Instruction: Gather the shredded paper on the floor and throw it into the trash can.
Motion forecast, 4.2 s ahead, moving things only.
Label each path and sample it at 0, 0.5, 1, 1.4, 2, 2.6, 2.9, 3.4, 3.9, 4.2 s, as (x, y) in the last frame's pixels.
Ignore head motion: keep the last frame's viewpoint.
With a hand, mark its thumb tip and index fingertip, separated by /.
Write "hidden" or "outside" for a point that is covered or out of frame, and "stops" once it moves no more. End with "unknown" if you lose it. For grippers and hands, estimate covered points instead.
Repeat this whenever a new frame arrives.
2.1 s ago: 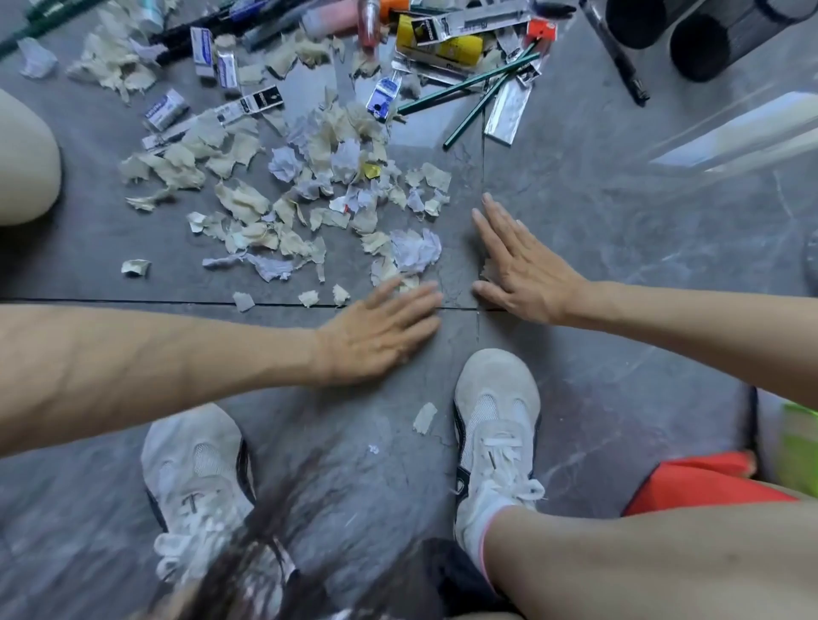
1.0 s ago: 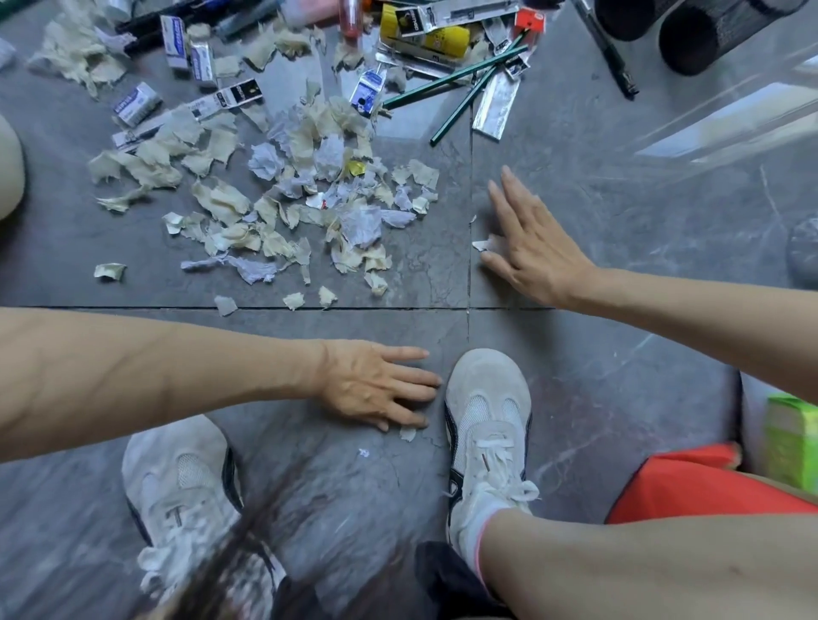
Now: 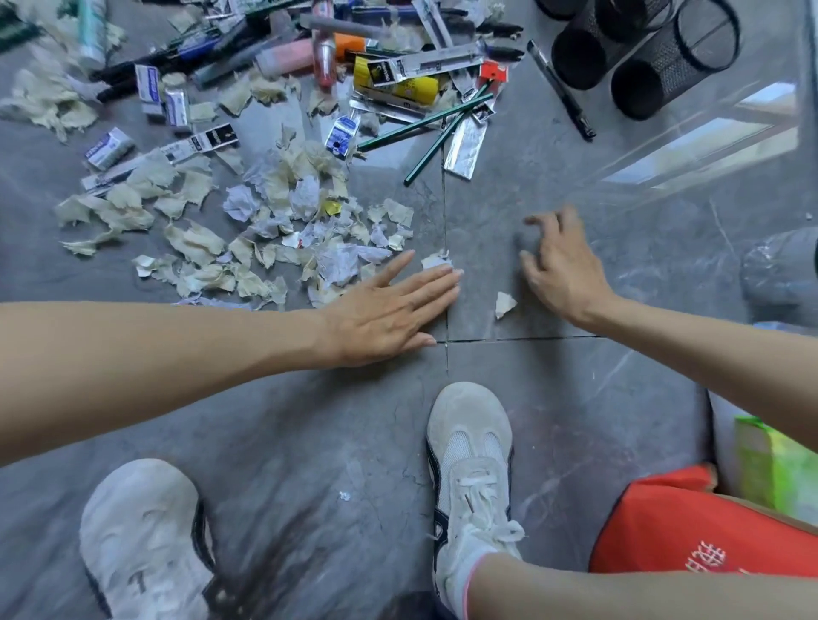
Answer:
shredded paper scraps: (294, 230) (277, 229) (343, 247) (288, 281) (297, 284) (296, 285) (289, 281) (306, 271) stops
clear pen refill packet with black top: (164, 156) (164, 156) (164, 156) (164, 156) (215, 147) (272, 154) (265, 146) (258, 49) (311, 48) outside
left hand: (435, 329)/(451, 276) (377, 276)/(375, 228) (343, 231)/(336, 180) (143, 203)/(89, 186) (202, 177)/(194, 164) (259, 160)/(245, 164) (271, 155)/(257, 149) (274, 96)/(251, 78) (296, 86)/(297, 70) (315, 138)/(337, 99)
right hand: (524, 250)/(530, 220) (466, 270)/(475, 264) (380, 180)/(372, 169) (289, 201)/(283, 192) (234, 171)/(210, 141) (279, 194)/(285, 190) (298, 205)/(298, 196) (272, 141)/(281, 160) (346, 120)/(345, 130) (405, 60)/(400, 57)

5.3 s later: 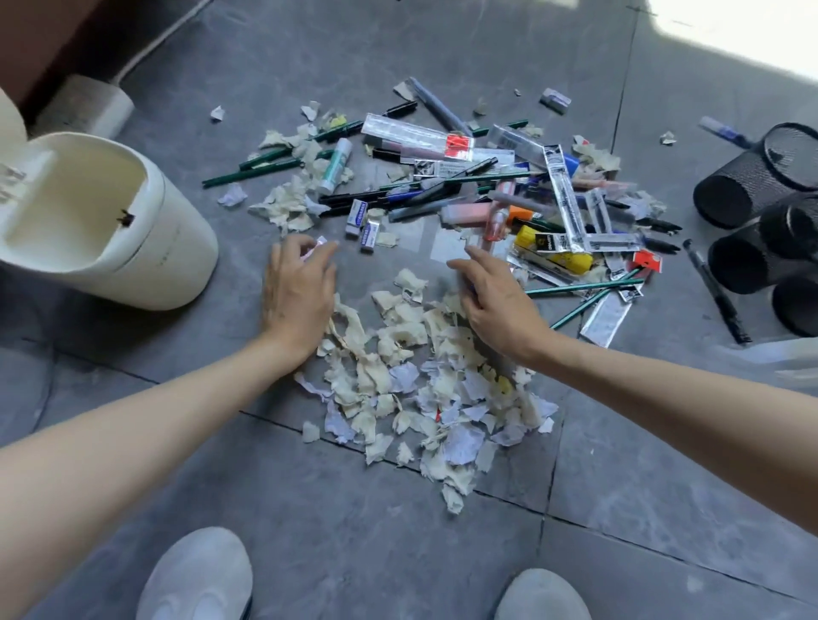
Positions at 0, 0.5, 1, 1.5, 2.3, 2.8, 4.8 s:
shredded paper scraps: (415, 377) (412, 398) (415, 394) (416, 398) (430, 420) (450, 412) (72, 118)
eraser in blue and white sleeve: (313, 248) (365, 257) stops
left hand: (329, 264)/(330, 244) (352, 253)/(347, 233) (324, 328)/(312, 297) (344, 350)/(325, 314) (413, 368)/(414, 324) (431, 348)/(408, 312) (28, 93)/(57, 72)
right hand: (464, 286)/(450, 260) (407, 339)/(391, 310) (465, 360)/(452, 318) (463, 401)/(466, 339) (464, 391)/(455, 338) (460, 363)/(479, 318) (61, 92)/(34, 106)

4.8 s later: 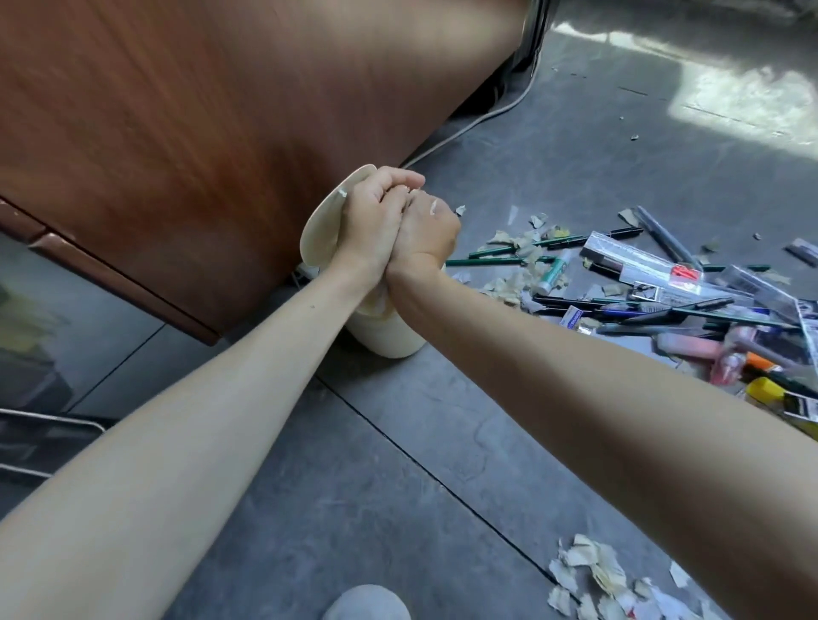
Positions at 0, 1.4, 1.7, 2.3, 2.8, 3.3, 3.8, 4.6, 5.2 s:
shredded paper scraps: (403, 211) outside outside outside outside outside outside outside (649, 592)
left hand: (399, 197)/(422, 186) (447, 280)/(463, 261) (571, 395)/(586, 357) (690, 532)/(697, 490) (761, 484)/(764, 449) (690, 543)/(692, 513) (713, 531)/(717, 480) outside outside/(710, 573)
right hand: (413, 197)/(399, 205) (486, 208)/(462, 227) (652, 379)/(624, 374) (755, 500)/(732, 448) (807, 531)/(778, 509) (798, 584)/(776, 563) (754, 616)/(740, 582) outside/(693, 556) outside/(735, 562)

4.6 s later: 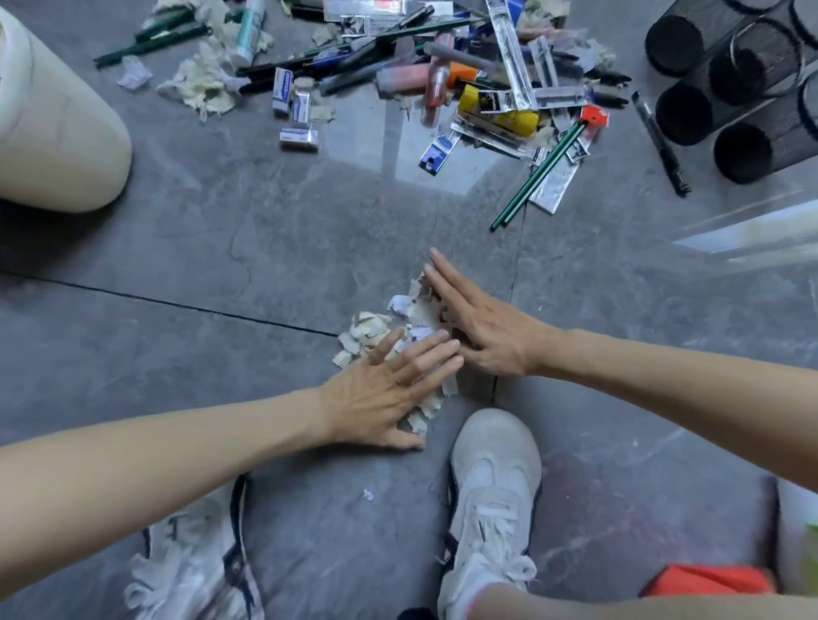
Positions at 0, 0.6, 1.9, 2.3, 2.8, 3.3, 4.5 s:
shredded paper scraps: (403, 352) (410, 305) (407, 299) (400, 297) (410, 294) (416, 266) (422, 237)
left hand: (427, 432)/(456, 348) (445, 328)/(444, 269) (403, 344)/(400, 287) (411, 416)/(415, 346) (398, 348)/(374, 275) (426, 338)/(399, 254) (411, 218)/(406, 200)
right hand: (451, 334)/(430, 263) (466, 315)/(462, 253) (442, 316)/(448, 244) (440, 317)/(445, 246) (444, 344)/(446, 251) (450, 298)/(444, 220) (422, 230)/(424, 202)

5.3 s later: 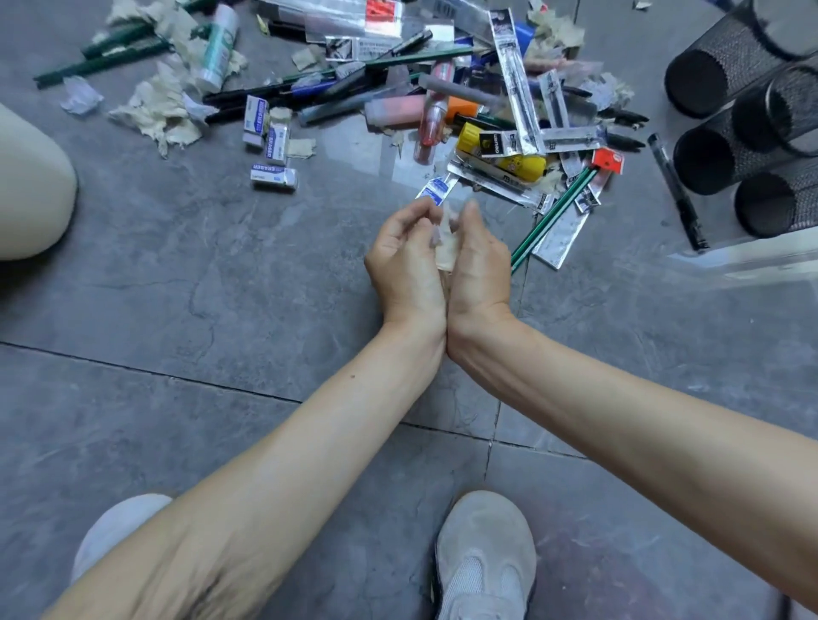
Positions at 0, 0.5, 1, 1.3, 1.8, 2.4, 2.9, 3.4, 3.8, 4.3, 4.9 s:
shredded paper scraps: (445, 243) (204, 43) outside outside outside stops
left hand: (430, 231)/(437, 206) outside outside outside outside (307, 255)/(318, 226) (372, 430)/(416, 330) (452, 384)/(464, 327) (420, 353)/(431, 354) (404, 304)/(407, 305) (394, 342)/(393, 343)
right hand: (454, 206)/(430, 222) outside outside outside outside (298, 126)/(278, 94) (469, 328)/(452, 304) (495, 314)/(480, 283) (495, 313)/(476, 284) (453, 361)/(452, 347) (424, 361)/(430, 322)

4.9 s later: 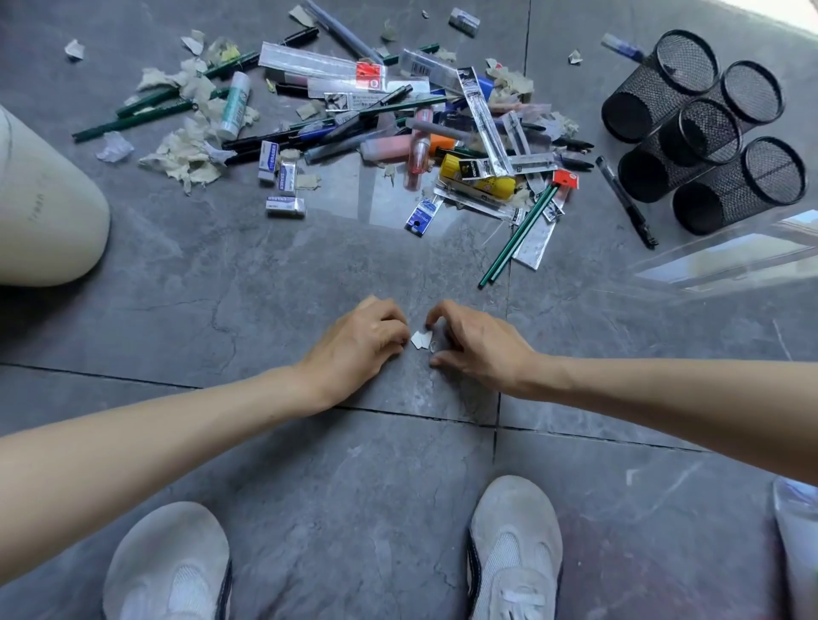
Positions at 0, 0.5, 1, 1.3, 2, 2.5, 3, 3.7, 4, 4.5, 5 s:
left hand: (400, 340)/(399, 342) (388, 332)/(398, 336) (375, 325)/(380, 323) (344, 299)/(340, 288) (241, 284)/(228, 271) (255, 290)/(248, 278) (141, 236)/(119, 224) outside outside outside outside
right hand: (429, 357)/(430, 321) (418, 341)/(428, 332) (420, 334)/(417, 315) (392, 331)/(384, 307) (406, 332)/(400, 321) (385, 327)/(391, 323) (312, 256)/(309, 254) outside outside (0, 107)/outside outside

